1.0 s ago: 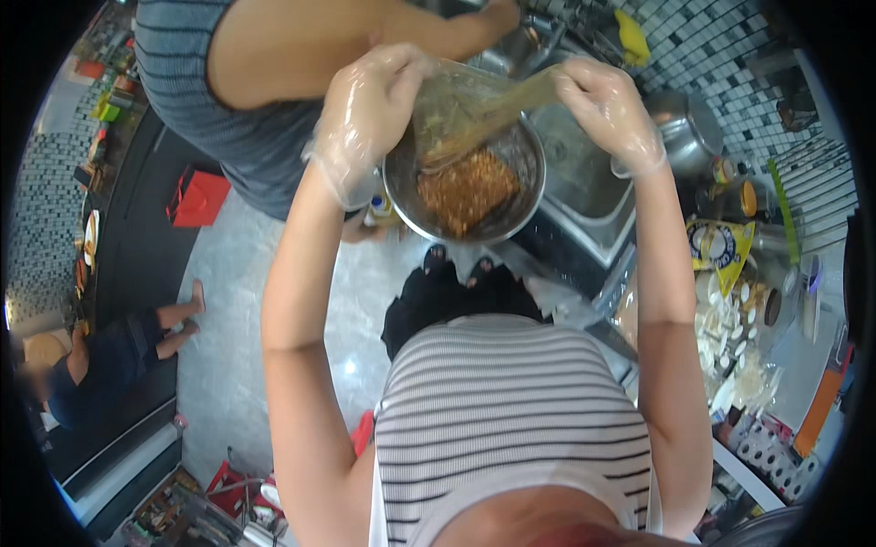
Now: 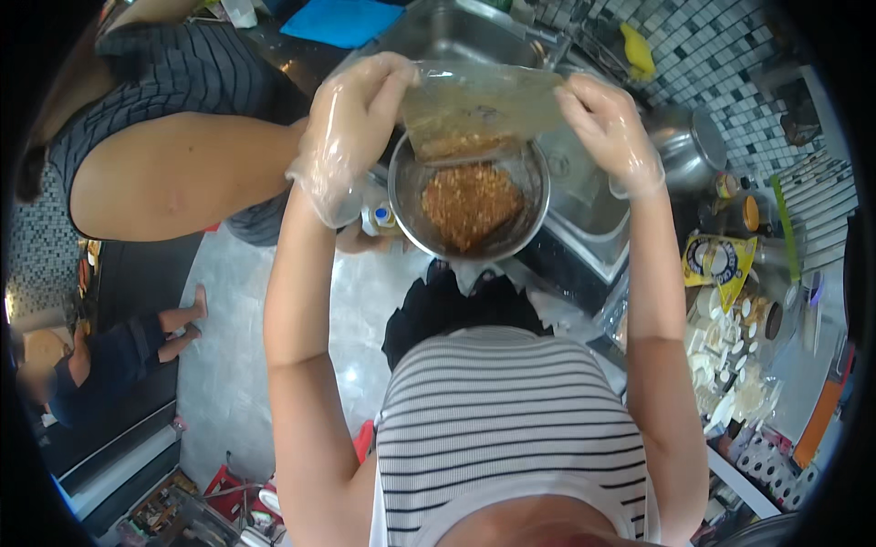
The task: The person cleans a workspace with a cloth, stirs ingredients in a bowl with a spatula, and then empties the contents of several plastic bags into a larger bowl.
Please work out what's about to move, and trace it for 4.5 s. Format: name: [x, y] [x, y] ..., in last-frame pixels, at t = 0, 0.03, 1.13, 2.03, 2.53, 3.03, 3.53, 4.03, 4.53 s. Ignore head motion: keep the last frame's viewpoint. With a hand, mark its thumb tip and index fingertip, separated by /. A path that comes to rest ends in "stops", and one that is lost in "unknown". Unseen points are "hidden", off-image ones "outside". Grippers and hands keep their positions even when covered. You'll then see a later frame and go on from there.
clear plastic zip bag: [479, 109] [478, 108] [493, 111] [478, 149] [608, 125] [571, 147] [571, 147] hidden hidden
stainless steel mixing bowl: [469, 187] [469, 187] [469, 187] [465, 181] [467, 179] [472, 185] [445, 190] [437, 231] [431, 320]
block of brown nut filling: [469, 204] [469, 204] [469, 204] [468, 199] [474, 194] [476, 198] [454, 201] [452, 231] [436, 306]
left hand: [403, 88]/[404, 86] [407, 98]/[409, 96] [421, 79]/[433, 83] [400, 202]/[387, 198] [399, 204]/[399, 210] [401, 212]/[409, 212] [404, 245]/[406, 248] [482, 285]/[475, 287] [497, 315]/[498, 313]
right hand: [564, 105]/[575, 112] [565, 111]/[575, 118] [538, 142]/[537, 153] [548, 165]/[546, 161] [623, 180]/[630, 168] [585, 256]/[592, 257] [550, 160]/[540, 171] [478, 102]/[479, 100] [400, 164]/[395, 164]

